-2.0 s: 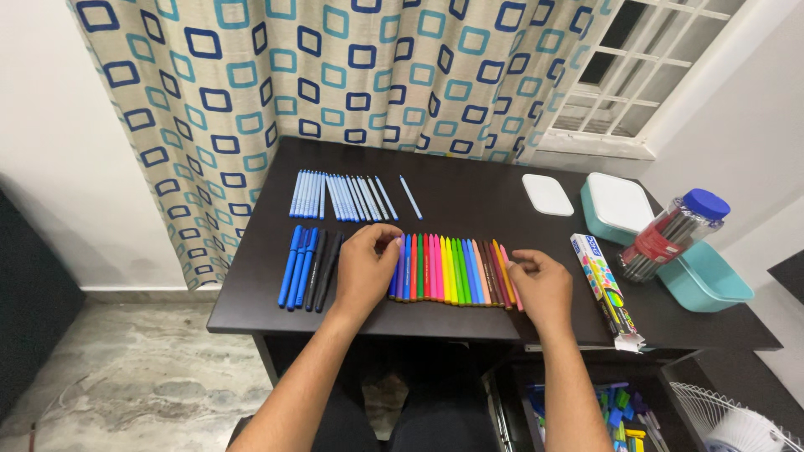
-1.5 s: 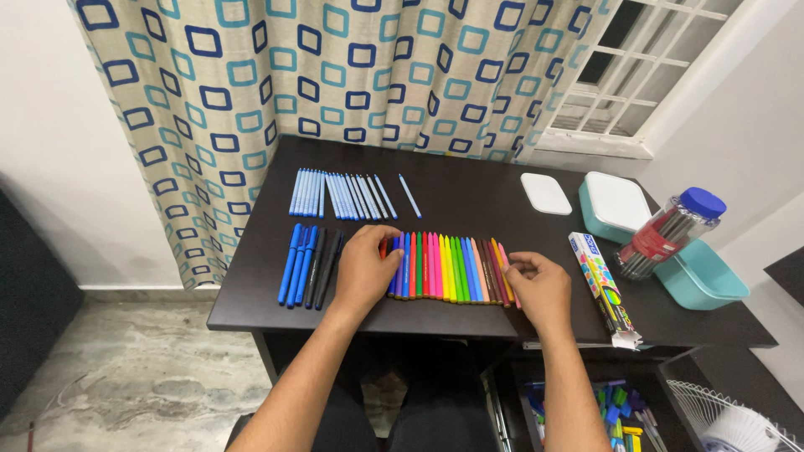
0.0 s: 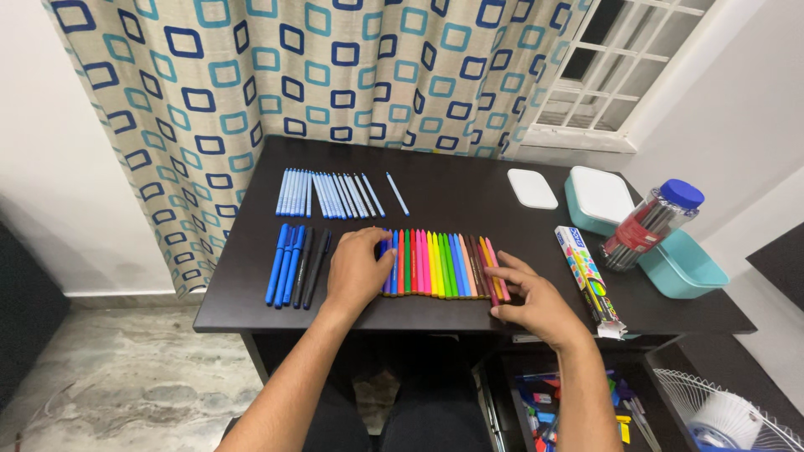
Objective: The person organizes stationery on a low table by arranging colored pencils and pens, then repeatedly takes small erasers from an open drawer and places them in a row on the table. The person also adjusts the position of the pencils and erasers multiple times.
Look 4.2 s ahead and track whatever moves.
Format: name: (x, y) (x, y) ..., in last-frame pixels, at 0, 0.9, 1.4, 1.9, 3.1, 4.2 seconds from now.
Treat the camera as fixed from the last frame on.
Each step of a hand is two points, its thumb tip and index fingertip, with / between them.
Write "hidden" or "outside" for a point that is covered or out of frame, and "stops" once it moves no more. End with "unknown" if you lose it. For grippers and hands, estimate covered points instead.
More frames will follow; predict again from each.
left hand: (391, 250)/(386, 234) (394, 251)/(388, 234) (394, 250)/(388, 228) (411, 245)/(407, 228) (617, 416)/(617, 415) (580, 400)/(591, 385)
right hand: (496, 314)/(486, 272) (496, 305)/(490, 272) (492, 300)/(498, 269) (528, 290)/(527, 277) (618, 430)/(615, 427) (630, 440)/(639, 439)

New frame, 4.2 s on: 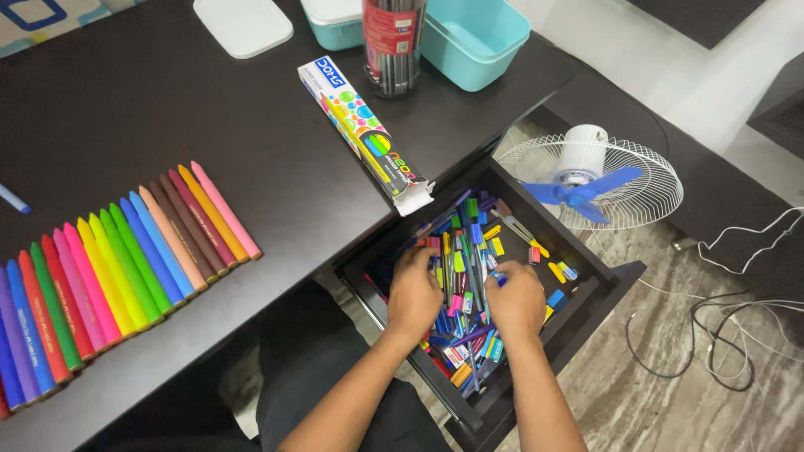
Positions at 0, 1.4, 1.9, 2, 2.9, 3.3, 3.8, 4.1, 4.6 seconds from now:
teal and yellow eraser: hidden hidden hidden hidden (495, 266) (444, 273) (310, 288) (50, 418) outside
left hand: (428, 274)/(434, 251) (417, 270)/(420, 240) (419, 272)/(423, 243) (422, 273)/(424, 246) (436, 283)/(440, 261) (434, 292)/(441, 260) (298, 326)/(292, 268) outside/(8, 401) outside
right hand: (491, 278)/(499, 268) (511, 267)/(516, 247) (483, 301)/(500, 267) (480, 296)/(499, 264) (493, 278)/(505, 256) (444, 284)/(449, 254) (338, 296)/(336, 239) (138, 391)/(120, 324) outside

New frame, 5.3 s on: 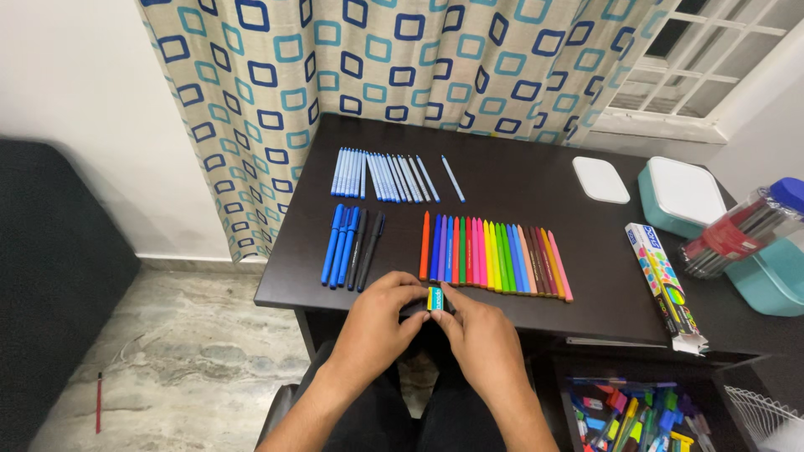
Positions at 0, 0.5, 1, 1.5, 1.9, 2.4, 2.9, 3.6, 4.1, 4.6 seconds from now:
pink crayon: (560, 265) (560, 265) (556, 251) (553, 237) (549, 228) (552, 242) (554, 255) stops
row of colored crayons: (491, 256) (491, 256) (495, 256) (493, 249) (491, 239) (489, 250) stops
left hand: (427, 316)/(428, 290) (413, 290)/(423, 266) (500, 271)/(493, 237) (494, 267)/(498, 232) (493, 256)/(496, 222) (488, 225)/(485, 181) (533, 265)/(539, 223) (714, 389)/(732, 361) (721, 445)/(733, 436) outside
right hand: (434, 314)/(443, 283) (453, 308)/(470, 280) (499, 268)/(512, 233) (494, 262)/(503, 233) (493, 250)/(501, 223) (557, 242)/(559, 211) (619, 298)/(618, 274) (736, 385)/(738, 362) outside/(772, 450) outside

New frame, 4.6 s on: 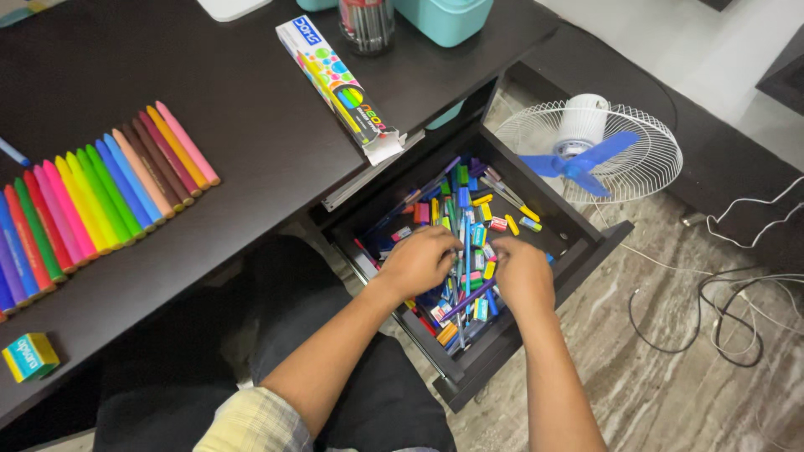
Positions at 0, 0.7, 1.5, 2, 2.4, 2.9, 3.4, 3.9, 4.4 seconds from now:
teal and yellow eraser: (30, 358) (30, 358) (30, 358) (30, 358) (30, 358) (30, 358) (30, 358) (10, 331) (24, 320)
teal and yellow eraser: hidden hidden hidden (481, 246) (429, 211) (284, 192) (116, 266) (85, 290) (83, 285)
left hand: (451, 258)/(459, 249) (446, 262)/(456, 253) (441, 255)/(448, 245) (412, 240)/(419, 228) (375, 240)/(387, 217) (97, 354)/(104, 291) outside outside outside
right hand: (501, 249)/(494, 243) (464, 316)/(477, 275) (471, 291)/(480, 241) (475, 270)/(473, 258) (413, 241)/(418, 202) (225, 249)/(219, 193) (7, 358)/outside outside outside

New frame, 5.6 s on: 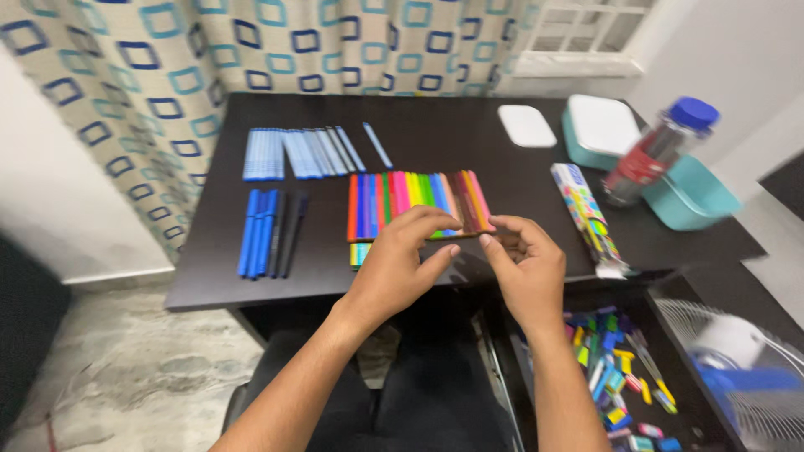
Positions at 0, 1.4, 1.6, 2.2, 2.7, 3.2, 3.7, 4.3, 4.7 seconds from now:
teal and yellow eraser: hidden hidden hidden hidden hidden (622, 384) (631, 374) (612, 291) (544, 250)
left hand: (458, 251)/(460, 224) (610, 356)/(615, 351) (602, 361)/(603, 355) (589, 352)/(590, 350) (585, 348)/(588, 347) (585, 351)/(588, 348) (593, 350)/(595, 347) (605, 302)/(607, 289) (532, 258)/(537, 239)
right hand: (485, 237)/(489, 220) (639, 380)/(641, 371) (635, 383)/(639, 373) (652, 396)/(651, 380) (614, 396)/(631, 360) (613, 388)/(629, 372) (619, 375)/(636, 362) (600, 299)/(618, 278) (532, 259)/(547, 234)

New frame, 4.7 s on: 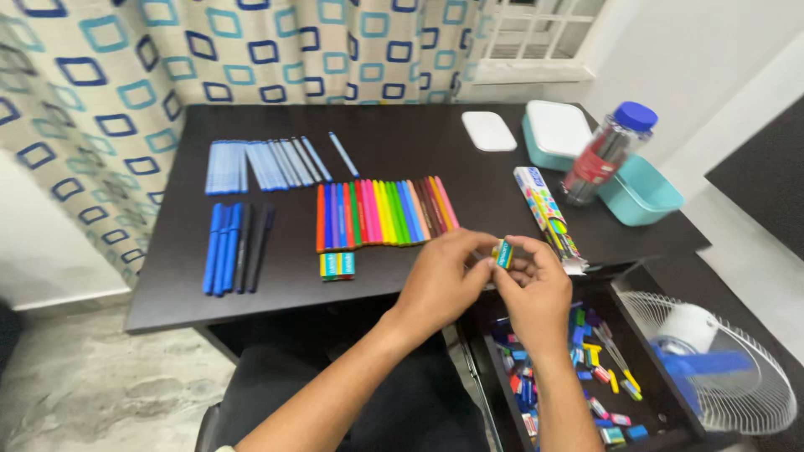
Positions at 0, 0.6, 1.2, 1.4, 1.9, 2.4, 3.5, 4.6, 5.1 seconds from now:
teal and yellow eraser: (504, 254) (381, 255) (366, 262) (365, 261) (362, 264) (368, 270) stops
left hand: (490, 262)/(495, 243) (329, 237)/(328, 220) (322, 253)/(326, 238) (325, 256)/(329, 241) (323, 246)/(325, 233) (362, 228)/(364, 217) (578, 302)/(586, 292) (567, 352)/(571, 351) (567, 353)/(570, 354)
right hand: (493, 263)/(507, 237) (365, 272)/(374, 243) (349, 280)/(355, 249) (350, 280)/(355, 249) (359, 268)/(365, 246) (410, 245)/(411, 234) (597, 293)/(597, 285) (587, 391)/(596, 378) (580, 405)/(584, 362)

